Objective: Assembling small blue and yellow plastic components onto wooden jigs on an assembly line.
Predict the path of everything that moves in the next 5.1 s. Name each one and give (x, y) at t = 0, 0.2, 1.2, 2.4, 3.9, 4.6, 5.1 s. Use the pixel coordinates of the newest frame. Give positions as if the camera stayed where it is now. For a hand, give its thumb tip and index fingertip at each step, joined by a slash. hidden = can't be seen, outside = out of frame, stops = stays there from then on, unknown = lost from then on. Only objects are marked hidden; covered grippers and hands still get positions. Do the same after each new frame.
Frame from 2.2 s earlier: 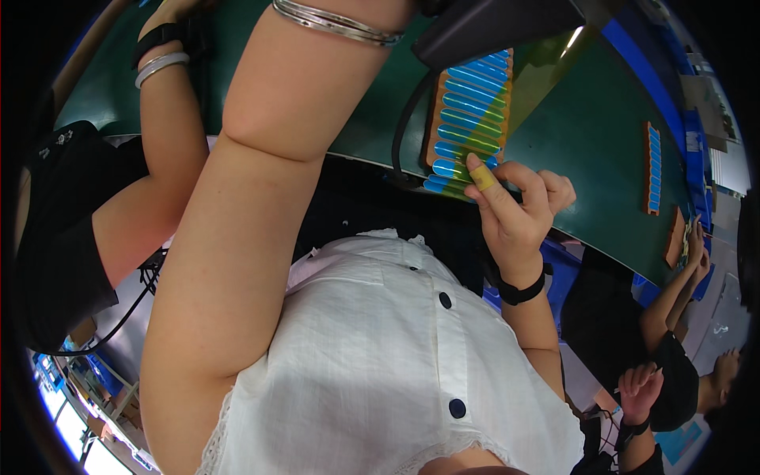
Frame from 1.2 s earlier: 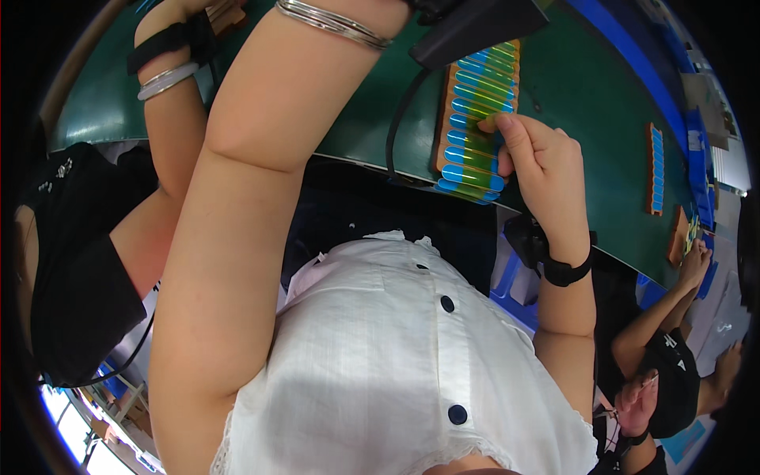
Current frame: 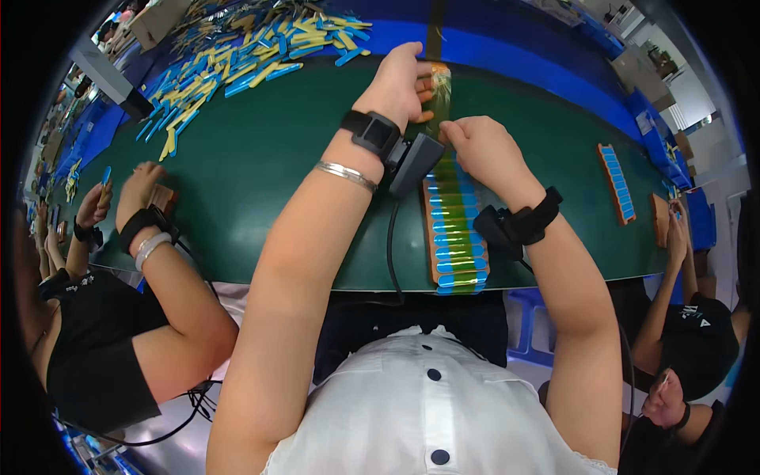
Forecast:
grooved wooden jig: (452, 228) (459, 211) (606, 232) stops
taped strip of blue and yellow pieces: (456, 228) (494, 212) (427, 267) (466, 263) (427, 271) (433, 260) (425, 270)
translucent yellow tape: (441, 101) (505, 87) (464, 154) (479, 174) (435, 203) stops
white-handled blade: hidden hidden hidden hidden (450, 256) (444, 253) (513, 247)
left hand: (420, 40)/(450, 65) outside (426, 123)/(461, 142) (458, 103)/(499, 114) (430, 310)/(413, 276) (433, 316)/(436, 282) (420, 318)/(425, 299)
right hand: (453, 125)/(454, 138) (497, 113)/(492, 106) (433, 249)/(430, 221) (620, 302)/(618, 287) (457, 257)/(458, 252) (464, 261)/(460, 253) (513, 253)/(520, 227)

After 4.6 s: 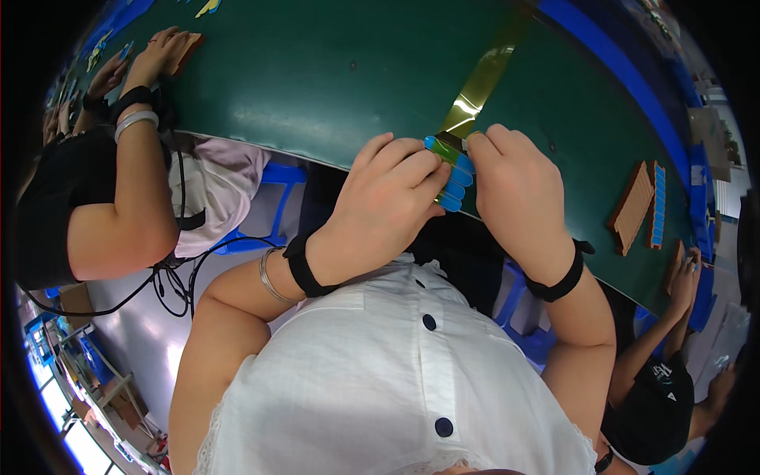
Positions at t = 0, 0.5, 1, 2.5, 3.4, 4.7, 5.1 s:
taped strip of blue and yellow pieces: (449, 173) (434, 182) (435, 185) (440, 171) hidden hidden hidden
white-handled blade: (465, 145) (541, 172) (477, 22) stops
blue bin filled with taped strips: hidden hidden hidden (391, 212) hidden (430, 284) (464, 328)
left hand: (434, 212)/(449, 173) (420, 210)/(432, 188) (415, 194)/(441, 176) (366, 122)/(361, 56) (329, 159)/(316, 75) (400, 159)/(374, 112) (428, 269)/(442, 213)
right hand: (483, 166)/(481, 155) (533, 183)/(547, 159) (456, 186)/(454, 170) (460, 183)/(460, 173) (385, 142)/(388, 135) (537, 316)/(535, 292) (513, 381)/(515, 363)

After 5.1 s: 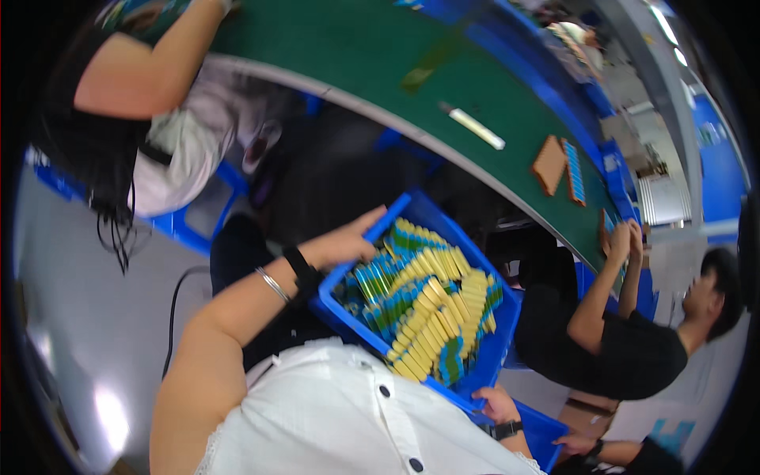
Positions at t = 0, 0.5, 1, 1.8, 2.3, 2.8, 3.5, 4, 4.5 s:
blue bin filled with taped strips: (422, 303) (448, 341) (481, 331) (506, 326) (506, 326) (506, 326) (506, 326) hidden hidden
empty blue bin: (537, 437) (537, 437) (537, 437) (537, 437) (537, 437) (505, 369) (495, 305) (386, 112) (352, 119)
left hand: (374, 260)/(386, 212) (443, 295)/(469, 253) (441, 264)/(466, 231) (460, 148)/(475, 134) (356, 40)/(353, 27) (376, 56)/(375, 40) (387, 41)/(397, 26) (336, 27)/(354, 4) (345, 28)/(359, 6)
right hand: (474, 395)/(471, 377) (446, 423)/(447, 416) (492, 396)/(494, 400) (530, 290)/(545, 302) (439, 334)/(451, 360) (400, 360)/(425, 346) (440, 362)/(455, 348) (395, 165)/(396, 159) (317, 105)/(324, 112)

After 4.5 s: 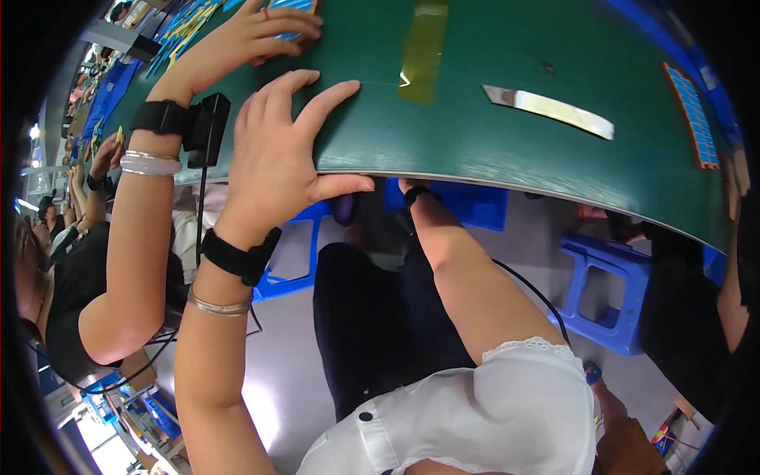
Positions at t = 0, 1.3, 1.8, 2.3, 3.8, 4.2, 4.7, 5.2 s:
empty blue bin: (451, 202) (424, 257) (424, 257) (424, 257) (418, 218) (415, 331) (445, 450) (454, 464)
left hand: (365, 186)/(346, 90) (347, 318)/(304, 235) (342, 331)/(296, 251) (372, 223)/(344, 130) (370, 208)/(354, 117) (341, 368)/(325, 358) (401, 357)/(406, 338) (415, 355)/(417, 343)
right hand: (389, 170)/(401, 169) (463, 400)/(466, 383) (468, 405)/(472, 393) (479, 287)/(482, 280) (479, 231)/(480, 223) (534, 355)/(538, 344) outside outside

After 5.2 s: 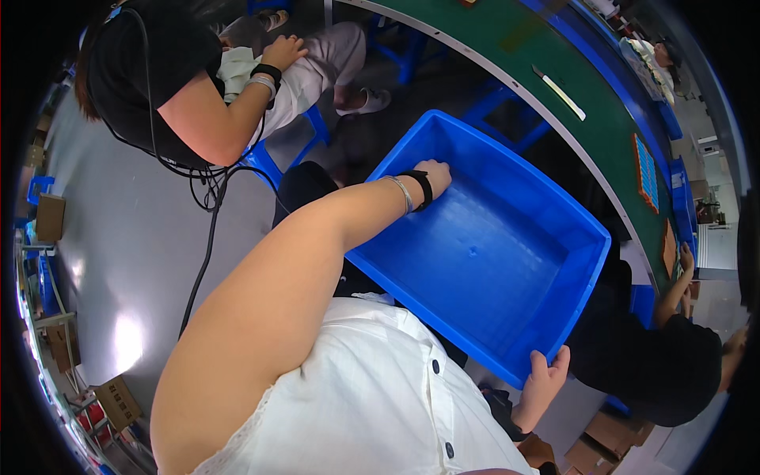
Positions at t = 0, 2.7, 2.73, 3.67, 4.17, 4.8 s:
empty blue bin: (477, 249) (490, 197) (452, 186) (432, 169) stops
left hand: (434, 180)/(436, 176) (520, 12)/outside (527, 13)/outside outside outside outside
right hand: (538, 353)/(544, 347) (481, 212)/(485, 209) (488, 220)/(489, 218) (465, 287)/(441, 267) (628, 84)/(621, 62) (574, 165)/(577, 155)

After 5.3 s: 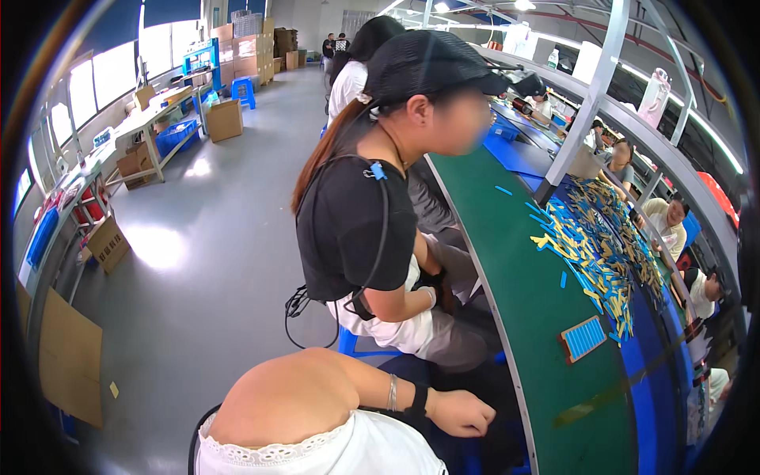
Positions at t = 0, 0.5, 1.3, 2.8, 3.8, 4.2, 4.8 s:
translucent yellow tape: (587, 407) (587, 407) (587, 407) (589, 399) (632, 398) (634, 404) (636, 398)
left hand: (475, 433)/(483, 430) (446, 375)/(442, 370) (467, 410)/(470, 403) (604, 397)/(615, 390) (648, 410)/(654, 420) (651, 416)/(657, 424) (648, 411)/(656, 417)
right hand: (517, 437)/(525, 432) outside outside (592, 401)/(604, 401) outside unknown

